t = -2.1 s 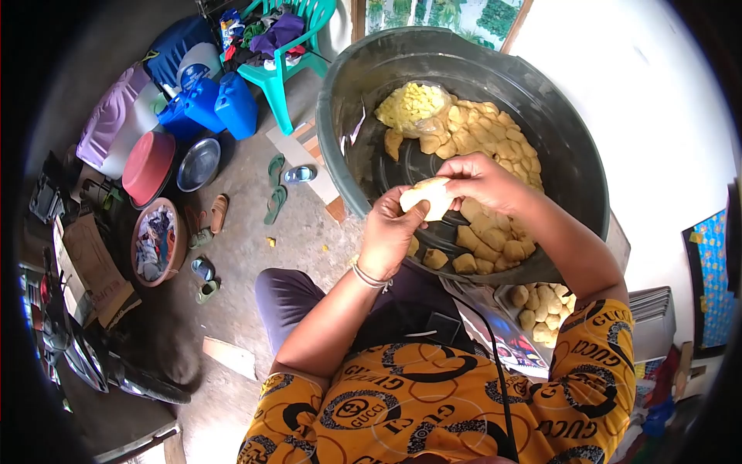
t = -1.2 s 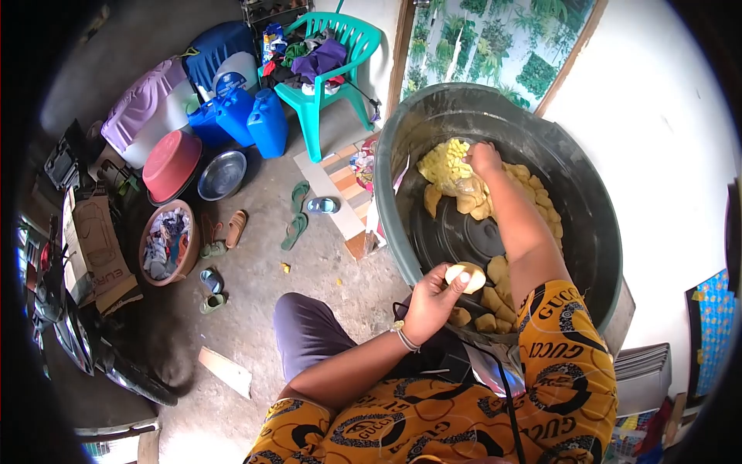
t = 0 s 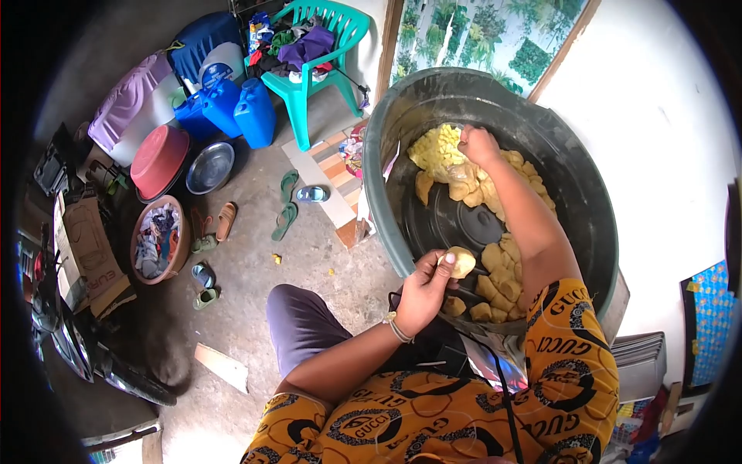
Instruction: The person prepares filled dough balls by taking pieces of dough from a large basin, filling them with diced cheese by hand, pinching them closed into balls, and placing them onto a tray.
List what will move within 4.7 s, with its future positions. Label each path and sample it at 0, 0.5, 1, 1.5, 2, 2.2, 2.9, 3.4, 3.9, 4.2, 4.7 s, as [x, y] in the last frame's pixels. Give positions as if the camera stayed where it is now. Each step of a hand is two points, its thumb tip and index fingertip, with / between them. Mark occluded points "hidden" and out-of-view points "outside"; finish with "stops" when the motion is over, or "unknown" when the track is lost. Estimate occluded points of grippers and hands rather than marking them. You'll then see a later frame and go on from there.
pale yellow dough piece: [459, 262] [457, 261] [464, 257] [484, 264] [472, 259] [473, 262] [477, 254] [487, 264] [492, 273] [481, 269] [481, 258]
small piece of diced cheese: hidden [469, 126] [486, 255] hidden hidden hidden hidden hidden hidden hidden hidden
left hand: [449, 256]/[458, 263] [447, 256]/[455, 260] [468, 263]/[469, 253] [484, 273]/[487, 257] [463, 258]/[472, 252] [459, 257]/[468, 252] [462, 256]/[470, 243] [477, 267]/[479, 248] [488, 283]/[488, 256] [471, 270]/[473, 252] [473, 272]/[469, 251]
right hand: [462, 145]/[464, 138] [466, 127]/[466, 126] [488, 256]/[478, 245] [488, 265]/[489, 255] [480, 271]/[478, 244] [486, 258]/[474, 249] [497, 261]/[489, 242] [503, 261]/[490, 249] [506, 256]/[496, 253] [489, 278]/[484, 255] [497, 256]/[478, 246]

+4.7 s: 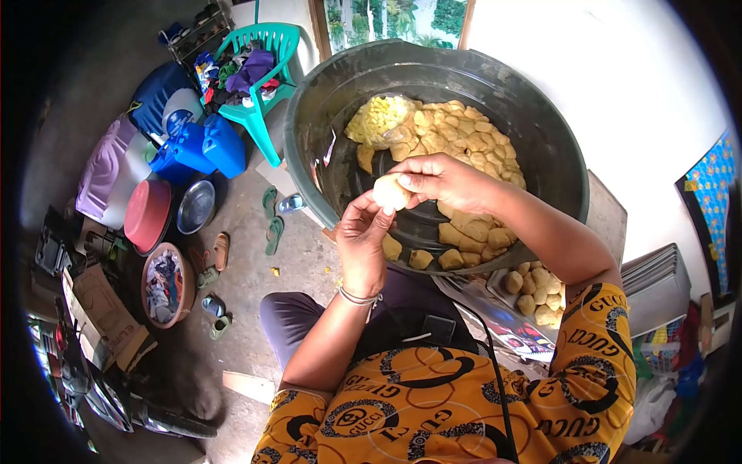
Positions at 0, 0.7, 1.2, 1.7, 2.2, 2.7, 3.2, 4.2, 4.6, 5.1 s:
pale yellow dough piece: [392, 193] [648, 208] [608, 296] hidden hidden hidden hidden hidden hidden hidden
pale yellow dough piece: hidden hidden hidden hidden hidden hidden hidden hidden [434, 107] [437, 168]
left hand: [386, 207]/[381, 191] [404, 227]/[404, 195] [428, 250]/[441, 224] [251, 344]/[253, 343] [316, 386]/[309, 389] [313, 384]/[305, 387] [310, 382]/[300, 384] [336, 342]/[312, 329] [328, 331]/[310, 319] [424, 195]/[401, 164]
right hand: [400, 184]/[387, 182] [650, 212]/[656, 201] [613, 301]/[616, 301] [618, 204]/[623, 200] [567, 163]/[579, 142] [571, 167]/[579, 141] [571, 168]/[580, 145] [421, 122]/[423, 109] [426, 105]/[431, 102] [439, 141]/[431, 151]

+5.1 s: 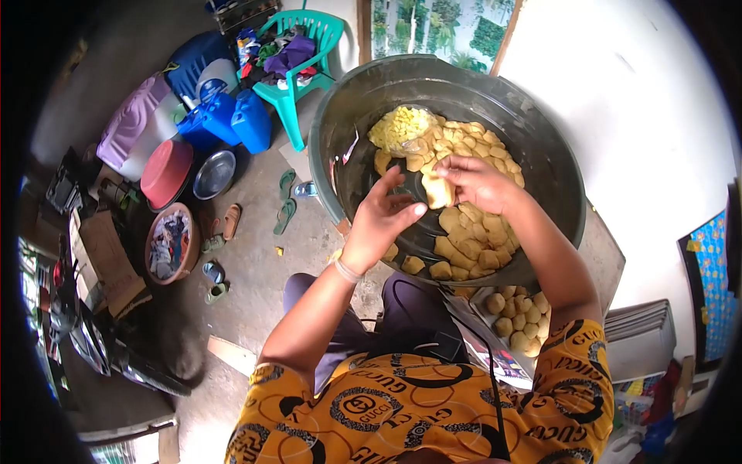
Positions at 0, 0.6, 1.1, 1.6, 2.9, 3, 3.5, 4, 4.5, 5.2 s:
pale yellow dough piece: [437, 187] [416, 198] [412, 202] [385, 226] [384, 222] [384, 221] [384, 220] [401, 208] [417, 204] [410, 195]
small piece of diced cheese: hidden hidden hidden hidden hidden hidden [426, 110] [409, 209] hidden hidden
left hand: [418, 209]/[406, 179] [417, 200]/[414, 194] [404, 203]/[413, 195] [382, 217]/[382, 217] [386, 231]/[384, 217] [386, 229]/[385, 217] [381, 223]/[383, 213] [401, 216]/[402, 202] [407, 210]/[418, 200] [390, 193]/[402, 185]
right hand: [443, 164]/[435, 171] [424, 198]/[420, 199] [424, 202]/[425, 207] [436, 151]/[433, 149] [417, 130]/[418, 125] [418, 127]/[420, 121] [423, 105]/[423, 104] [413, 210]/[409, 206] [425, 202]/[416, 188] [420, 199]/[417, 166]

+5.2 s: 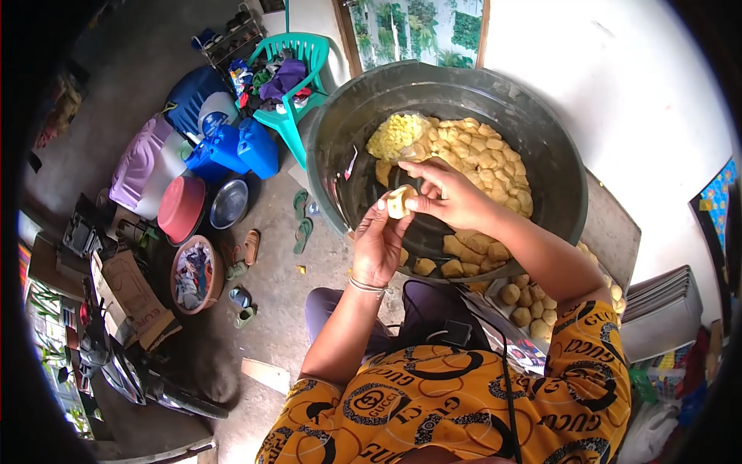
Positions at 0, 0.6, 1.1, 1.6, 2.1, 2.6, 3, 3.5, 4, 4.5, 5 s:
pale yellow dough piece: [401, 202] [410, 204] [409, 202] [452, 211] [630, 285] [616, 296] hidden hidden hidden hidden hidden
left hand: [383, 203]/[394, 193] [408, 210]/[401, 191] [402, 206]/[405, 193] [451, 220]/[442, 212] [429, 221]/[429, 208] [407, 223]/[409, 215] [409, 225]/[407, 219] [396, 231]/[390, 225] stops
right hand: [410, 204]/[404, 174] [411, 195]/[413, 194] [412, 196]/[412, 192] [459, 206]/[452, 201] [637, 280]/[636, 279] [614, 302]/[615, 303] [575, 177]/[576, 172] [405, 172]/[402, 170] [400, 129]/[394, 125] [407, 136]/[405, 134] [403, 141]/[404, 134]

